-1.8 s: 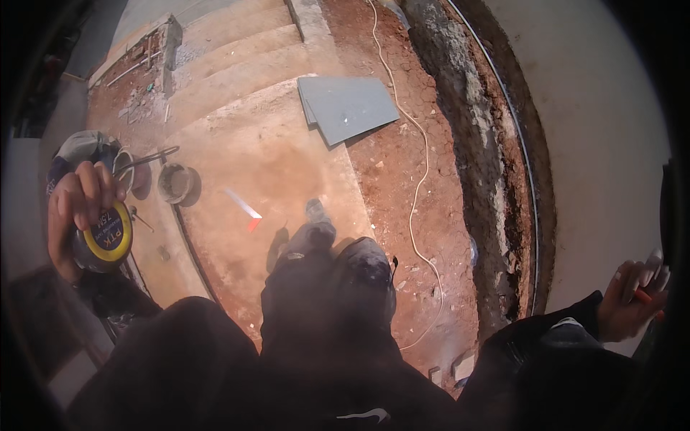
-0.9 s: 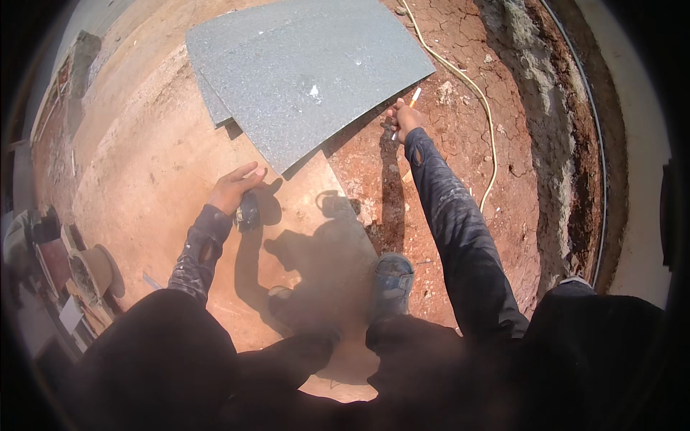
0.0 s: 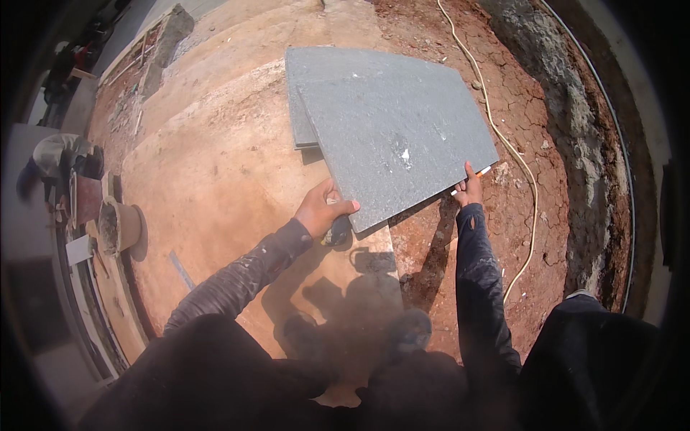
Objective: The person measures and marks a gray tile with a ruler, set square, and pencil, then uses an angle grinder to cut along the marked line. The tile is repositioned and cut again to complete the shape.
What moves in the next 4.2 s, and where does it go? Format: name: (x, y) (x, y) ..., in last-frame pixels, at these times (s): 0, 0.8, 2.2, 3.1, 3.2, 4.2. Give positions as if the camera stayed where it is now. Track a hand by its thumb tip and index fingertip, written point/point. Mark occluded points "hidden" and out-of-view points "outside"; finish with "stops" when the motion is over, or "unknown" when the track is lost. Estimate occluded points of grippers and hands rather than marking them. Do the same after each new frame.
gray rectangular tile: (397, 135) (385, 232) (359, 232) (353, 243) stops
black and yellow tape measure: (339, 231) (300, 317) (250, 295) (259, 292) (261, 292) (257, 307)
orange pencil: (472, 179) (458, 255) (497, 201) (490, 201) (492, 200) (489, 208)
small white pencil cap: (485, 170) (470, 242) (495, 188) (488, 187) (490, 186) (487, 194)
left hand: (360, 203)/(342, 200) (324, 317)/(313, 307) (269, 282)/(262, 276) (273, 290)/(255, 284) stops
right hand: (466, 159)/(465, 165) (452, 241)/(450, 251) (482, 206)/(492, 218) (474, 207)/(482, 215) (475, 207)/(483, 213) (471, 213)/(478, 222)

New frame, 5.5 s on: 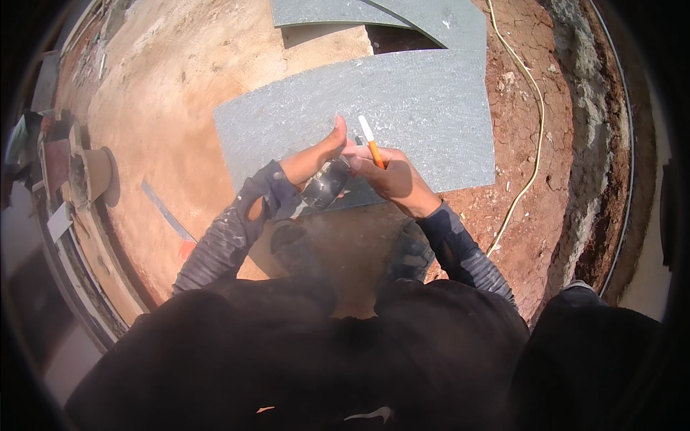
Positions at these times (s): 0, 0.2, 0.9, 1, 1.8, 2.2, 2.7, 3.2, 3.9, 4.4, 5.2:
black and yellow tape measure: (325, 185) (333, 181) (241, 122) (244, 124) (246, 110) (254, 108) (247, 113) stops
orange pencil: (375, 153) (381, 150) (489, 49) (494, 53) (488, 33) (324, 52) (279, 85) (283, 86) (293, 88) (290, 89) (285, 91)
small white pencil cap: (365, 127) (377, 124) (492, 34) (492, 36) outside (249, 19) (241, 59) (247, 68) (269, 72) (263, 72) (262, 81)
left hand: (333, 113)/(353, 154) (348, 143)/(355, 145) (240, 131)/(242, 114) (245, 134)/(245, 118) (258, 113)/(249, 98) (276, 114)/(266, 103) (273, 107)/(264, 108) (268, 103)/(260, 104) (270, 106)/(262, 103) (271, 107)/(263, 103) (267, 101)/(264, 98)
right hand: (351, 163)/(344, 161) (353, 164)/(351, 167) (472, 53)/(477, 61) (475, 57)/(480, 64) (468, 14)/(446, 22) (304, 30)/(317, 73) (278, 60)/(291, 74) (306, 68)/(320, 59) (324, 77)/(326, 73) (317, 78)/(318, 70) (311, 82)/(324, 83)

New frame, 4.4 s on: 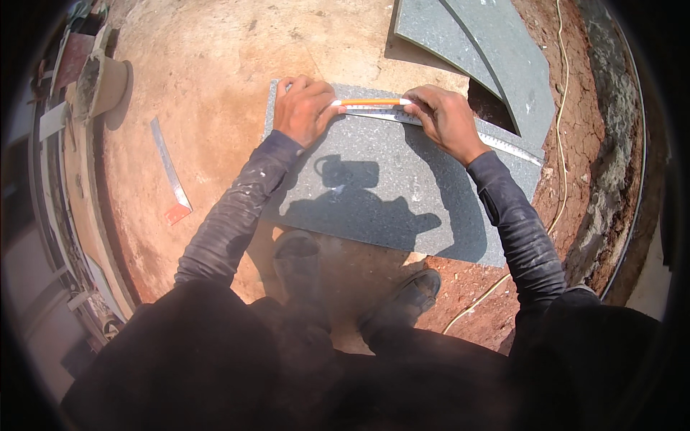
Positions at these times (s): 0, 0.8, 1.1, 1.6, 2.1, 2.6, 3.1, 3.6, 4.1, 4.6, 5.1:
black and yellow tape measure: (309, 106) (311, 103) (312, 101) (311, 102) (310, 103) (312, 91) (315, 92) stops
orange pencil: (371, 102) (364, 101) (364, 99) (365, 103) (360, 108) (426, 67) (383, 75) (380, 80) (383, 76) (393, 67) (380, 80)
small white pencil cap: (406, 102) (394, 104) (393, 103) (394, 107) (350, 255) stops
left hand: (341, 109)/(333, 100) (341, 102)/(338, 96) (341, 104)/(339, 97) (341, 105)/(337, 98) (337, 112)/(332, 102) (319, 106)/(324, 96) (322, 103)/(330, 95) stops
right hand: (406, 108)/(409, 99) (397, 108)/(405, 113) (401, 110)/(409, 107) (394, 109)/(402, 107) (374, 131)/(394, 125) (395, 76)/(396, 76) (360, 86)/(361, 86) (360, 91)/(360, 90) (362, 86)/(360, 85) (371, 75)/(367, 73) (360, 90)/(361, 91)

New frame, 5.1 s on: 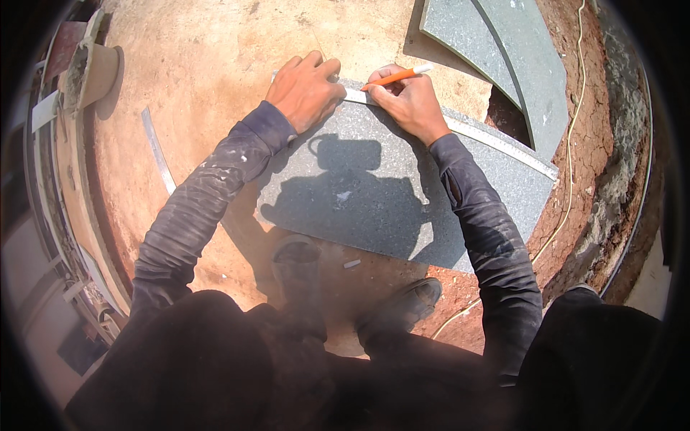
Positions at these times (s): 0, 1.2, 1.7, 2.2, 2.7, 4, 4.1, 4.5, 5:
black and yellow tape measure: (326, 86) (315, 109) (326, 204) (304, 227) (296, 217) (304, 208) (304, 208) (302, 217) (301, 219)
orange pencil: (396, 78) (574, 200) (544, 269) (501, 284) (511, 281) (511, 280) (512, 281) (484, 255) (359, 227)
left hand: (333, 100)/(339, 91) (316, 126)/(337, 115) (327, 219)/(347, 212) (295, 235)/(310, 228) (299, 234)/(314, 226) (302, 233)/(311, 229) (302, 233)/(311, 229) (302, 232)/(312, 227) (307, 231)/(317, 228)
right hand: (374, 88)/(374, 88) (568, 182)/(576, 179) (543, 253)/(546, 246) (500, 270)/(505, 262) (506, 268)/(514, 259) (510, 267)/(514, 263) (510, 267)/(515, 263) (470, 244)/(474, 226) (338, 230)/(341, 222)

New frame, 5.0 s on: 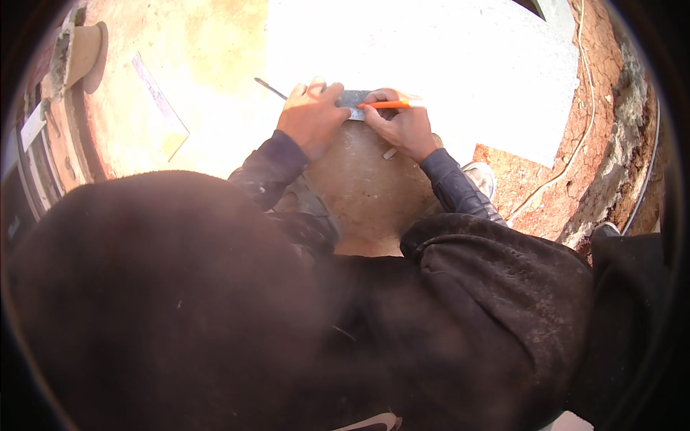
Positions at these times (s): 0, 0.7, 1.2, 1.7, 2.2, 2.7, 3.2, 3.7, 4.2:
orange pencil: (390, 105) (393, 107) (392, 105) (415, 78) outside outside outside outside outside
right hand: (366, 110)/(368, 104) (369, 110)/(369, 103) (369, 108)/(368, 103) (391, 76)/(390, 74) outside outside outside outside outside

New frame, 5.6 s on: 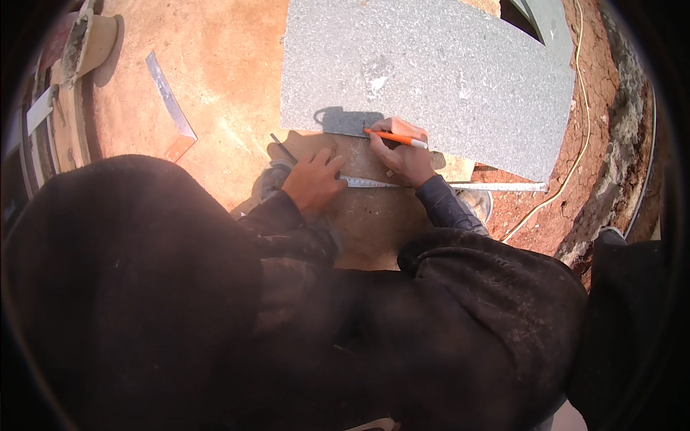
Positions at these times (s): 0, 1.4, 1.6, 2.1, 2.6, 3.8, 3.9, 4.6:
black and yellow tape measure: (321, 176) (279, 134) (271, 140) (202, 160) (220, 174) (210, 170) stops
orange pencil: (396, 138) (456, 111) (397, 66) (218, 111) outside (436, 127) (429, 130) (385, 145)
metal set square with orange handle: (174, 108) (174, 108) (174, 108) (174, 108) (174, 108) (356, 84) stops
left hand: (334, 189)/(337, 187) (307, 151)/(313, 125) (316, 140)/(308, 106) (240, 155)/(203, 139) (220, 167)/(209, 153) (331, 154)/(333, 128) (330, 154)/(332, 128) (342, 155)/(358, 124)
right hand: (374, 135)/(375, 131) (422, 115)/(432, 113) (380, 85)/(384, 79) (219, 120)/(221, 121) outside (422, 124)/(425, 104) (411, 127)/(416, 104) (370, 153)/(374, 124)

